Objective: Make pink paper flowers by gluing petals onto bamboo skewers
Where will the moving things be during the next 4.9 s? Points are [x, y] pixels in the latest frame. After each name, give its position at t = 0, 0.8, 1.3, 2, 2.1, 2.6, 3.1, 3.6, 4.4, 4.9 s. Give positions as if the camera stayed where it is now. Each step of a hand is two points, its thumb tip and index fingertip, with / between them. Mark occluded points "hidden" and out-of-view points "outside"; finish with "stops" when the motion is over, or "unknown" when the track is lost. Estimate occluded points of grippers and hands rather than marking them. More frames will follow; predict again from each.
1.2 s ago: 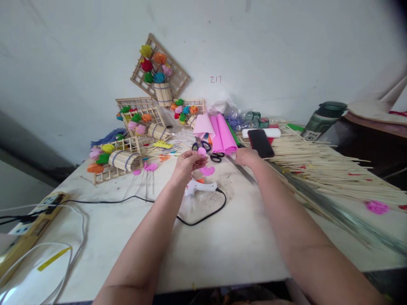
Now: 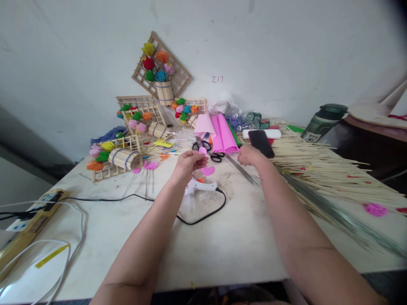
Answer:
pink paper flower on a bamboo skewer: [203, 152] [203, 152] [203, 151] [212, 157] [212, 158] [213, 157] [214, 158] [211, 154] [192, 141] [189, 141]
left hand: [205, 154]/[201, 157] [206, 154]/[201, 157] [206, 154]/[202, 157] [213, 159]/[211, 161] [214, 161]/[212, 162] [215, 160]/[212, 162] [215, 162]/[213, 163] [211, 156]/[209, 158] [193, 144]/[192, 147] [189, 145]/[189, 146]
right hand: [242, 161]/[241, 163] [241, 161]/[240, 163] [240, 160]/[237, 160] [209, 152]/[209, 150] [209, 151]/[209, 148] [209, 148]/[210, 146] [209, 147]/[211, 147] [210, 144]/[210, 147] [202, 155]/[205, 159] [202, 163]/[202, 164]

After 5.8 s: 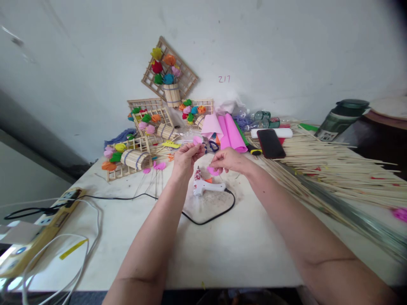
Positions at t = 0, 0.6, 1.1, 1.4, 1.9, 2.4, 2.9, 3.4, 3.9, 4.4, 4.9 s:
pink paper flower on a bamboo skewer: [198, 141] [215, 154] [217, 153] [216, 152] [217, 152] [217, 151] [200, 139] [159, 133] [170, 139] [195, 149] [195, 151]
white hot glue gun: [205, 186] [205, 186] [205, 186] [205, 186] [205, 186] [205, 186] [205, 186] [202, 185] [214, 160] [221, 140] [216, 144]
left hand: [201, 145]/[199, 147] [217, 156]/[218, 157] [220, 157]/[219, 160] [220, 157]/[217, 160] [218, 157]/[218, 159] [218, 157]/[217, 159] [202, 147]/[200, 148] [166, 136]/[163, 137] [174, 143]/[172, 143] [198, 155]/[196, 155] [197, 157]/[196, 156]
right hand: [210, 165]/[213, 168] [215, 146]/[217, 154] [216, 147]/[219, 152] [215, 146]/[219, 152] [215, 143]/[221, 152] [215, 143]/[221, 151] [214, 147]/[215, 154] [208, 194]/[210, 183] [219, 168]/[218, 161] [219, 155]/[220, 158] [210, 152]/[215, 163]

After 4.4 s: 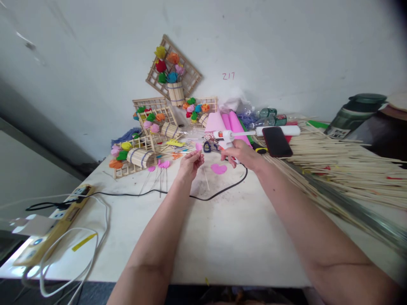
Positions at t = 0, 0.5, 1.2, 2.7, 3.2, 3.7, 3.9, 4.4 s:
pink paper flower on a bamboo skewer: [198, 147] [199, 149] [200, 151] [200, 149] [192, 146] [167, 133] [177, 132] [197, 138]
white hot glue gun: [225, 138] [219, 143] [216, 145] [214, 145] [214, 145] [201, 167] [199, 174] [209, 177]
left hand: [201, 153]/[200, 153] [201, 155]/[200, 155] [201, 155]/[201, 155] [201, 154]/[200, 154] [194, 151]/[193, 151] [171, 139]/[169, 139] [180, 138]/[178, 138] [198, 145]/[197, 144]
right hand: [223, 153]/[224, 156] [214, 150]/[219, 161] [212, 152]/[217, 162] [210, 154]/[218, 162] [211, 153]/[217, 161] [203, 171]/[208, 164] [201, 178]/[204, 171] [219, 163]/[220, 164]

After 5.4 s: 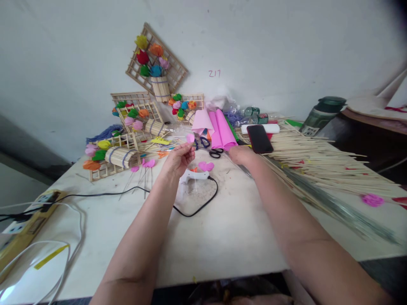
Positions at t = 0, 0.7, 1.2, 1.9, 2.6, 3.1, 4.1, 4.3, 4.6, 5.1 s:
pink paper flower on a bamboo skewer: [190, 139] [201, 142] [206, 147] [203, 144] [191, 138] [185, 137] stops
left hand: [191, 145]/[190, 145] [202, 150]/[201, 149] [206, 155]/[206, 153] [203, 152]/[203, 151] [195, 144]/[193, 144] [188, 143]/[187, 142] stops
right hand: [231, 156]/[230, 156] [209, 147]/[210, 146] [209, 142]/[210, 141] [207, 140]/[208, 141] [197, 157]/[200, 160] [203, 152]/[203, 154] [200, 163]/[199, 165] stops

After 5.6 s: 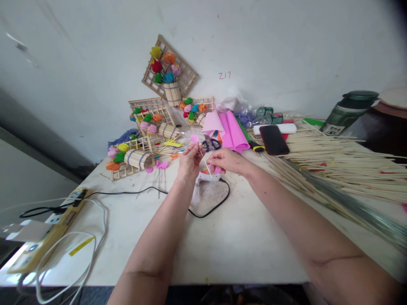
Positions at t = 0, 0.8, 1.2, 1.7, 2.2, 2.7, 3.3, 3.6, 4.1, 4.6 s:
pink paper flower on a bamboo skewer: [195, 140] [200, 138] [195, 136] [175, 134] [167, 137] [196, 146] stops
white hot glue gun: [205, 177] [205, 177] [205, 177] [198, 176] [204, 163] [223, 138] stops
left hand: [199, 145]/[197, 144] [203, 147]/[201, 145] [199, 144]/[197, 143] [179, 139]/[177, 138] [173, 141]/[171, 140] [198, 150]/[197, 151] stops
right hand: [210, 163]/[211, 169] [210, 163]/[208, 166] [206, 160]/[206, 165] [209, 183]/[203, 169] [212, 168]/[210, 162] [216, 143]/[215, 151] [219, 140]/[219, 152] [218, 140]/[220, 153] stops

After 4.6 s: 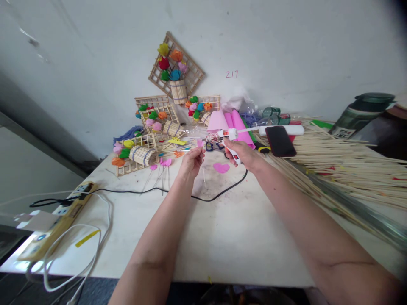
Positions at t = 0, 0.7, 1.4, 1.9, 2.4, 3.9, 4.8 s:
pink paper flower on a bamboo skewer: [200, 144] [198, 143] [202, 144] [199, 143] [197, 142] [188, 130] [206, 139]
white hot glue gun: [230, 136] [227, 137] [228, 135] [225, 137] [225, 138] [201, 174] [206, 177]
left hand: [202, 148]/[201, 149] [200, 149]/[199, 148] [204, 150]/[203, 150] [201, 149]/[201, 148] [200, 147]/[199, 147] [191, 137]/[190, 136] [206, 146]/[207, 144]
right hand: [225, 139]/[228, 152] [223, 141]/[227, 153] [223, 140]/[228, 151] [219, 144]/[226, 155] [220, 144]/[226, 155] [202, 179]/[207, 172] [227, 166]/[228, 162]

